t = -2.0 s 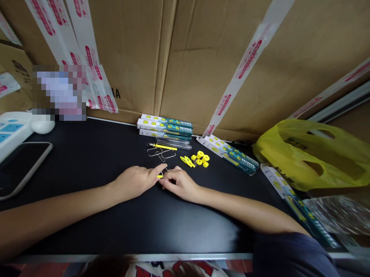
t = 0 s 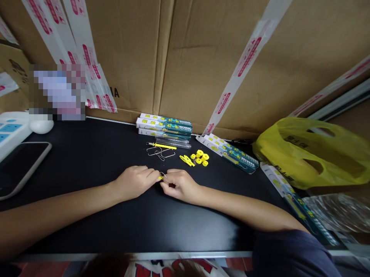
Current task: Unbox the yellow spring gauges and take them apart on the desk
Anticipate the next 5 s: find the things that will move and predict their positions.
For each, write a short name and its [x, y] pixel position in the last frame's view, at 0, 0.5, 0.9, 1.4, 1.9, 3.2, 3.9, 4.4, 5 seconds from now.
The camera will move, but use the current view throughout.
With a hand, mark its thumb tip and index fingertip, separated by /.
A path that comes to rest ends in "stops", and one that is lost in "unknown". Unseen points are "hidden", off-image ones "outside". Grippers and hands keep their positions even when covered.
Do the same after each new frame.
yellow gauge inner rod: [160, 178] [159, 178] [158, 172] [156, 169] [158, 173] [162, 185] [162, 179] [162, 168] [158, 164]
small metal hook: [164, 175] [163, 174] [159, 182] [165, 167] [162, 165] hidden hidden hidden hidden
U-shaped wire handle: [153, 152] [153, 152] [153, 152] [153, 152] [153, 152] [152, 152] [145, 158] stops
U-shaped wire handle: [168, 154] [168, 154] [168, 154] [168, 154] [168, 154] hidden [159, 157] stops
left hand: [158, 177]/[152, 180] [157, 177]/[151, 181] [155, 172]/[149, 175] [155, 170]/[149, 173] [158, 175]/[156, 173] [158, 184]/[160, 183] [158, 179]/[161, 177] [154, 174]/[162, 166] [152, 166]/[153, 164]
right hand: [163, 184]/[174, 190] [160, 186]/[173, 191] [158, 191]/[171, 197] [161, 177]/[167, 183] [162, 161]/[162, 168] [158, 174]/[152, 157] [160, 179]/[161, 177] [165, 170]/[165, 174] [173, 162]/[172, 172]

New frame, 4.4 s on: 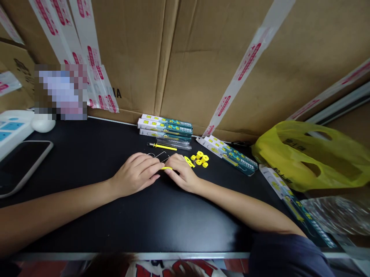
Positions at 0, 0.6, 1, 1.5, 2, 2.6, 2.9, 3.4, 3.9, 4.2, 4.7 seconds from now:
yellow gauge inner rod: [163, 168] [159, 164] [160, 172] [160, 173] [160, 171] [162, 175] [163, 181] [169, 148] stops
yellow end cap: hidden [158, 164] [161, 172] [164, 173] [195, 165] [199, 166] stops
left hand: [155, 174]/[163, 166] [153, 166]/[154, 165] [155, 172]/[157, 171] [156, 173]/[158, 171] [154, 172]/[158, 169] [156, 175]/[160, 173] [158, 179]/[161, 177] [157, 180]/[166, 177] [156, 181]/[165, 179] [155, 180]/[163, 179] [156, 180]/[160, 180]
right hand: [166, 170]/[166, 175] [174, 163]/[173, 172] [163, 175]/[166, 178] [162, 179]/[164, 174] [193, 168]/[196, 164] [199, 168]/[202, 166] [176, 190]/[177, 180] [178, 155]/[182, 158] [177, 152]/[180, 154] [183, 147]/[185, 148] [221, 145]/[222, 146]

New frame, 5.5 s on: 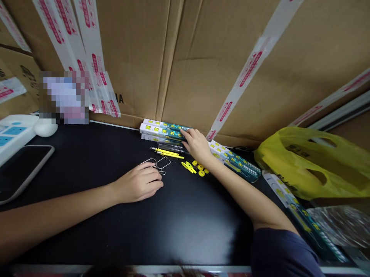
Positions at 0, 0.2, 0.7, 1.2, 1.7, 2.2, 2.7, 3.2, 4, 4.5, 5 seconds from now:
white and teal gauge box: [165, 131] [166, 132] [177, 163] [182, 173] [186, 176] [186, 177] [188, 171] [189, 170] [191, 171] [217, 182] [224, 190]
left hand: [157, 186]/[163, 187] [156, 181]/[163, 179] [144, 158]/[148, 147] [148, 172]/[151, 167] [145, 175]/[152, 167] [144, 175]/[151, 170] [147, 167]/[151, 168] [151, 167]/[154, 157] [149, 169]/[156, 168] [161, 187]/[164, 180] [162, 193]/[169, 189]
right hand: [184, 142]/[181, 132] [185, 142]/[182, 133] [206, 173]/[200, 161] [210, 178]/[203, 168] [206, 183]/[210, 170] [207, 183]/[206, 170] [207, 178]/[209, 170] [208, 179]/[210, 170] [210, 179]/[212, 169] [245, 193]/[248, 170] [254, 204]/[255, 179]

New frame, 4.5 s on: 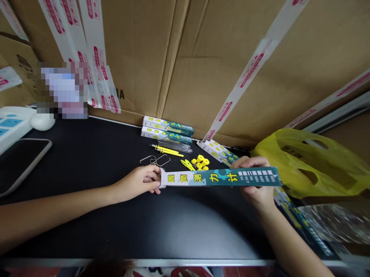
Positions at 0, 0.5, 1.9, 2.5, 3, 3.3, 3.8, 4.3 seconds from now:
white and teal gauge box: [219, 178] [226, 186] [223, 160] [238, 154] [256, 143] [242, 144] [234, 149] [235, 151]
yellow spring gauge: hidden hidden [173, 169] [174, 162] [177, 162] [177, 163] [177, 165] [179, 171]
left hand: [162, 183]/[164, 177] [162, 189]/[169, 186] [158, 168]/[162, 165] [157, 165]/[158, 162] [157, 165]/[158, 161] [157, 165]/[158, 162] [159, 167]/[160, 165] [159, 173]/[162, 167]
right hand: [245, 189]/[247, 167] [253, 199]/[254, 176] [254, 154]/[246, 155] [272, 150]/[262, 150] [289, 145]/[287, 146] [262, 146]/[277, 147] [252, 160]/[254, 157] [217, 169]/[211, 166]

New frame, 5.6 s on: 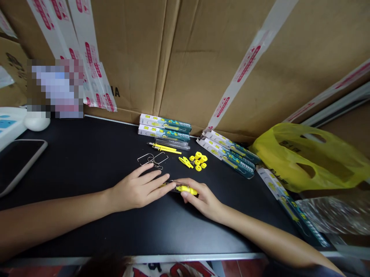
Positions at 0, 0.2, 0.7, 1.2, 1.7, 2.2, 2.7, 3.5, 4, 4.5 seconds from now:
yellow spring gauge: [169, 185] [169, 186] [164, 190] [163, 191] [163, 192] [163, 183] [164, 181] stops
left hand: [158, 190]/[175, 189] [157, 189]/[175, 185] [160, 191]/[165, 179] [160, 193]/[162, 181] [160, 194]/[166, 180] [158, 184]/[166, 176] [154, 180]/[166, 176] [152, 183]/[172, 183] [150, 180]/[170, 178] [150, 179]/[170, 178]
right hand: [182, 193]/[174, 184] [181, 192]/[173, 185] [184, 199]/[180, 195] [181, 202]/[187, 198] [182, 205]/[186, 199] [181, 194]/[187, 195] [183, 192]/[188, 193] [189, 183]/[192, 191] [187, 187]/[187, 181] [187, 185]/[188, 183]

